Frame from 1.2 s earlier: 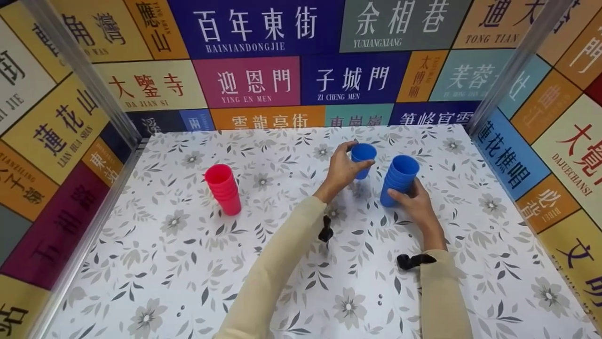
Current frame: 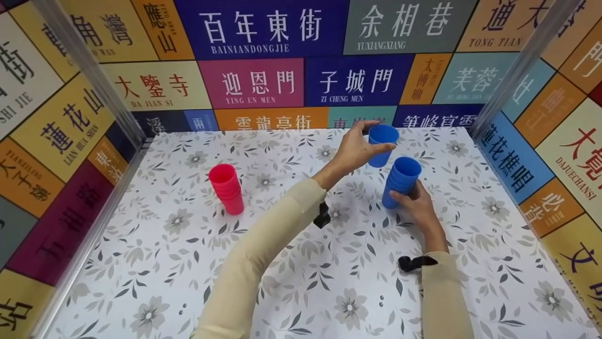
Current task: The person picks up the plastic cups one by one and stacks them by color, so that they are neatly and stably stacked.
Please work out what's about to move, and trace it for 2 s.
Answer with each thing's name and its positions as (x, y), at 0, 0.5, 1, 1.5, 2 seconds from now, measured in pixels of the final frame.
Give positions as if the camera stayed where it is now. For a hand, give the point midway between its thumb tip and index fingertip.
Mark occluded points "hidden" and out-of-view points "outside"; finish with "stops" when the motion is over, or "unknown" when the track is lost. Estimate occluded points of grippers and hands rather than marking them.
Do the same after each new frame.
blue plastic cup: (381, 144) (398, 142) (406, 146) (408, 167) (408, 167)
left hand: (392, 129) (407, 128) (414, 131) (412, 140) (401, 142)

